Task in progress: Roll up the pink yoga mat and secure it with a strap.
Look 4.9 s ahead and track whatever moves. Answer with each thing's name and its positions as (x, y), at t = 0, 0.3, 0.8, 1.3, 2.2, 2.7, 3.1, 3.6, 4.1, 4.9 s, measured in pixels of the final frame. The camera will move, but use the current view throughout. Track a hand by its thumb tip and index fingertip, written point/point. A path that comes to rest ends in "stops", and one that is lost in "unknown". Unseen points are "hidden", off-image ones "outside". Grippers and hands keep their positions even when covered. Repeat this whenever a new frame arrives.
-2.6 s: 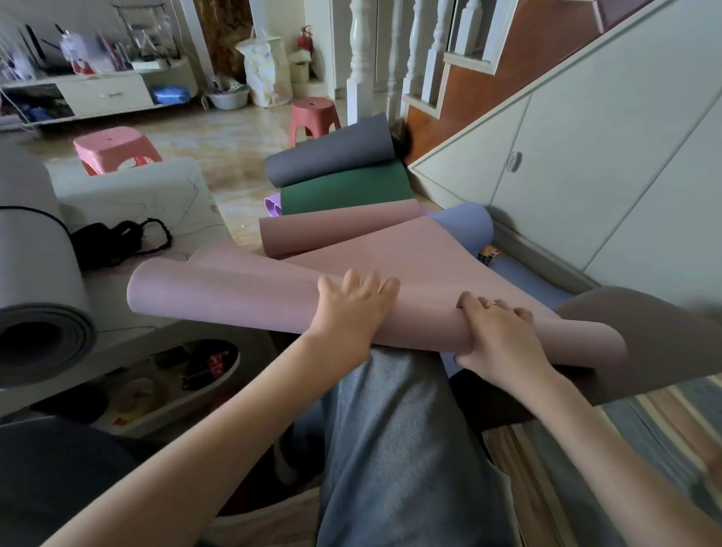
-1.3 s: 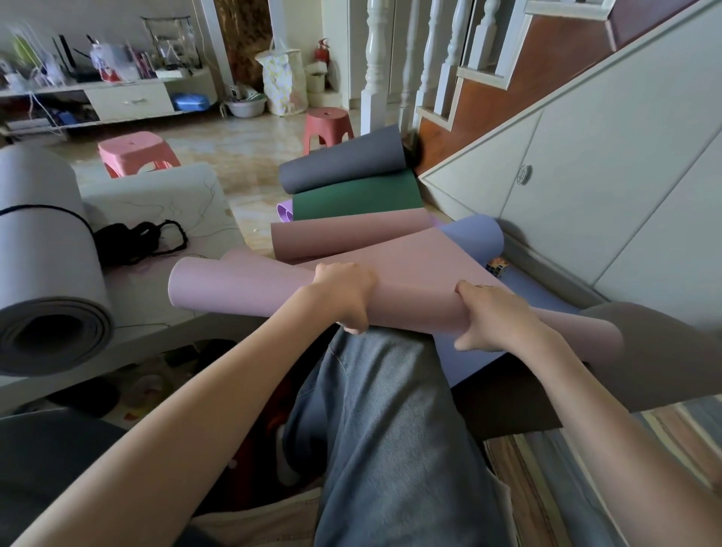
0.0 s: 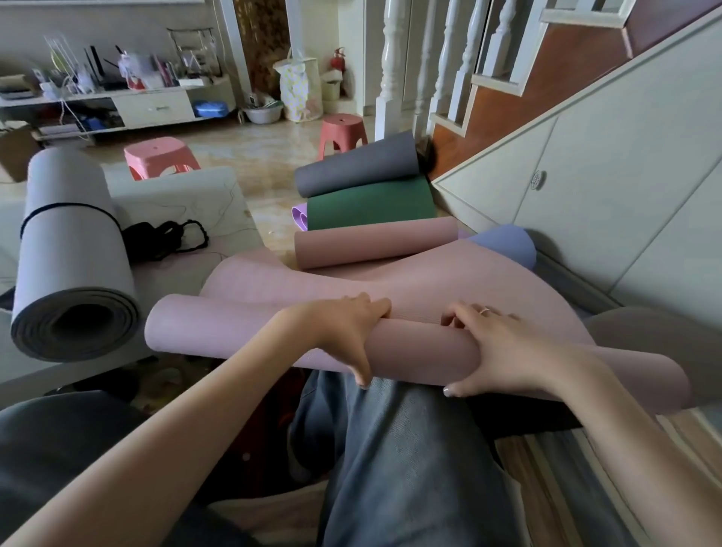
pink yoga mat: (415, 325) (414, 324) (417, 308) (416, 301) (415, 285) (413, 287) (414, 289) (433, 364) (425, 360) (434, 330)
left hand: (369, 386)/(381, 328) (369, 385)/(379, 329) (394, 357)/(398, 290) (394, 349)/(375, 313) (409, 315)/(380, 289) (402, 319)/(394, 274) (367, 330)/(371, 292) (375, 433)/(388, 370) (406, 403)/(392, 362) (412, 384)/(411, 311)
right hand: (442, 392)/(441, 328) (458, 347)/(465, 330) (462, 299)/(467, 330) (462, 294)/(470, 302) (456, 256)/(452, 272) (438, 322)/(444, 276) (448, 337)/(451, 295) (473, 435)/(443, 379) (471, 436)/(450, 364) (457, 344)/(477, 322)

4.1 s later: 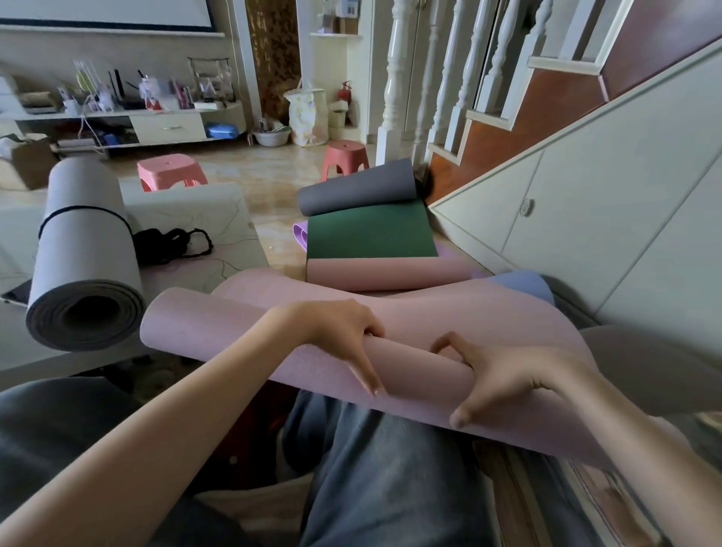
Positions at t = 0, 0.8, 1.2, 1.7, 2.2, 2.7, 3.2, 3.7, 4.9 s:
pink yoga mat: (406, 355) (416, 330) (418, 318) (418, 303) (408, 298) (420, 320) (440, 350) (428, 336) (417, 297)
left hand: (386, 391)/(377, 356) (394, 379)/(397, 314) (402, 369)/(400, 306) (413, 336)/(384, 304) (400, 337)/(396, 281) (422, 351)/(399, 322) (432, 389)/(401, 350) (427, 364)/(396, 334) (423, 318)/(406, 293)
right hand: (445, 424)/(430, 363) (435, 340)/(456, 325) (436, 294)/(465, 315) (448, 270)/(464, 294) (419, 271)/(450, 285) (439, 288)/(448, 292) (452, 313)/(467, 324) (447, 296)/(461, 311) (424, 281)/(445, 289)

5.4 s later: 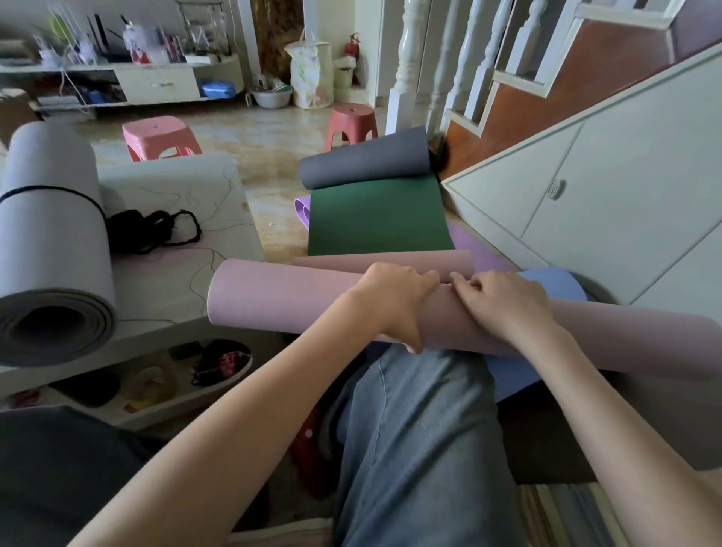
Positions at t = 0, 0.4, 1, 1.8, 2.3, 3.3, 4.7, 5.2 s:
pink yoga mat: (443, 312) (453, 354) (473, 467) (440, 414) (454, 374) (449, 338) (452, 310) (455, 314)
left hand: (423, 342)/(427, 282) (423, 398)/(448, 330) (413, 533)/(424, 428) (440, 468)/(416, 381) (461, 440)/(436, 351) (467, 380)/(437, 308) (437, 336)/(430, 281) (420, 349)/(423, 290)
right hand: (452, 271)/(471, 304) (461, 296)/(468, 305) (454, 417)/(452, 395) (448, 374)/(474, 385) (445, 312)/(463, 330) (446, 288)/(472, 323) (431, 262)/(462, 288) (447, 259)/(454, 264)

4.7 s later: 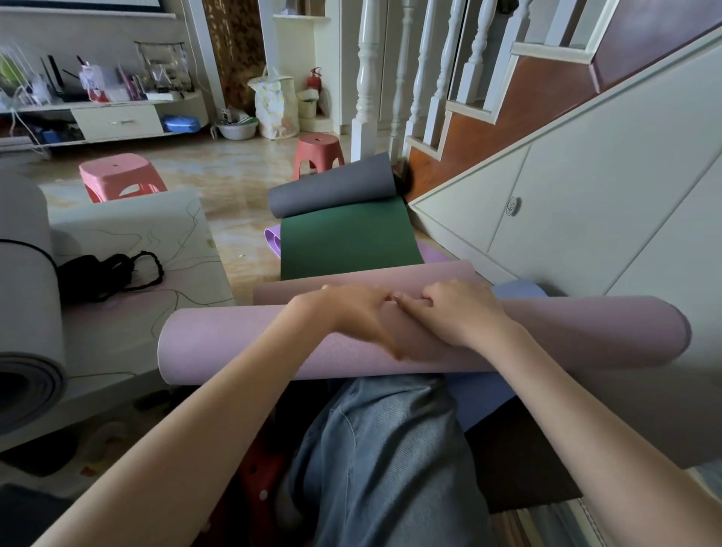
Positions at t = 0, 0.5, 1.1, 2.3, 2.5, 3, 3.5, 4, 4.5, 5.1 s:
pink yoga mat: (420, 338) (422, 343) (431, 444) (407, 383) (398, 380) (412, 355) (405, 337) (414, 354) (415, 410) (415, 376)
left hand: (406, 367)/(397, 310) (390, 383)/(389, 321) (392, 507)/(392, 425) (408, 405)/(395, 366) (412, 397)/(396, 364) (411, 400)/(391, 324) (388, 381)/(386, 298) (373, 387)/(392, 317) (380, 455)/(388, 411) (414, 445)/(425, 341)
right hand: (395, 293)/(428, 314) (410, 289)/(419, 292) (417, 369)/(435, 398) (422, 338)/(447, 362) (408, 346)/(429, 361) (416, 276)/(439, 312) (406, 289)/(433, 315) (408, 290)/(421, 309) (430, 360)/(445, 380) (418, 318)/(431, 351)

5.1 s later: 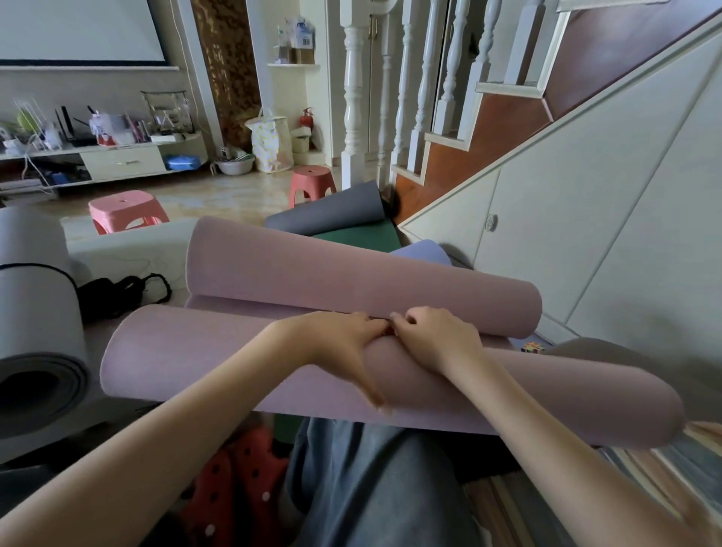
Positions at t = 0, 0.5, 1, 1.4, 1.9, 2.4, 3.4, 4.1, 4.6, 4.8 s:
pink yoga mat: (393, 355) (373, 348) (375, 329) (367, 329) (363, 334) (355, 390) (352, 367) (355, 348) stops
left hand: (390, 406)/(400, 328) (380, 380)/(384, 336) (393, 380)/(367, 304) (408, 339)/(383, 317) (402, 315)/(377, 326) (404, 392)/(368, 397) (410, 368)/(388, 344) (412, 327)/(415, 310) (397, 326)/(407, 310) (396, 324)/(406, 308)
right hand: (393, 308)/(407, 337) (372, 324)/(390, 327) (373, 289)/(391, 310) (378, 284)/(395, 306) (368, 284)/(383, 303) (369, 356)/(375, 380) (382, 291)/(368, 240) (364, 292)/(347, 256) (350, 274)/(319, 248) (358, 273)/(332, 249)

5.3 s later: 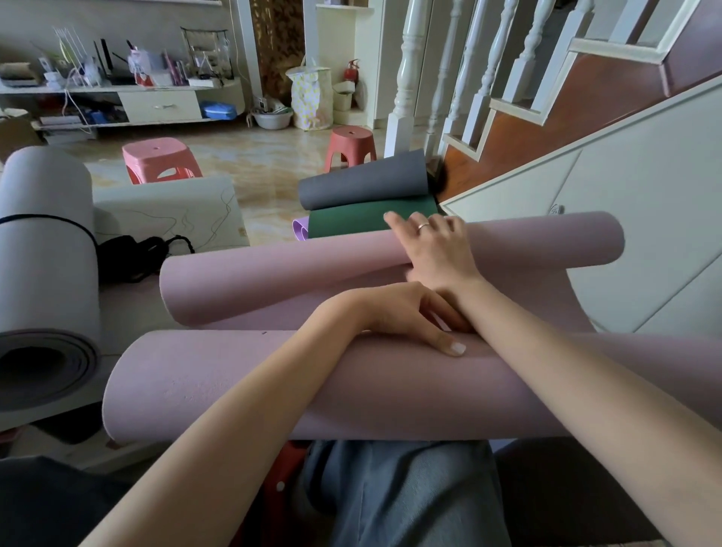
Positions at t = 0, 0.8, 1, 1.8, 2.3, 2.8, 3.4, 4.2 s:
pink yoga mat: (389, 355) (390, 334) (413, 318) (362, 351) (343, 343) (371, 349) (367, 351) (334, 285)
left hand: (460, 351)/(471, 330) (448, 397)/(438, 310) (442, 386)/(440, 302) unknown
right hand: (419, 270)/(400, 221) (414, 269)/(430, 243) (456, 253)/(453, 239) (397, 266)/(393, 264) (390, 267)/(397, 279) (434, 268)/(423, 278) (490, 274)/(498, 325) (323, 283)/(382, 252)

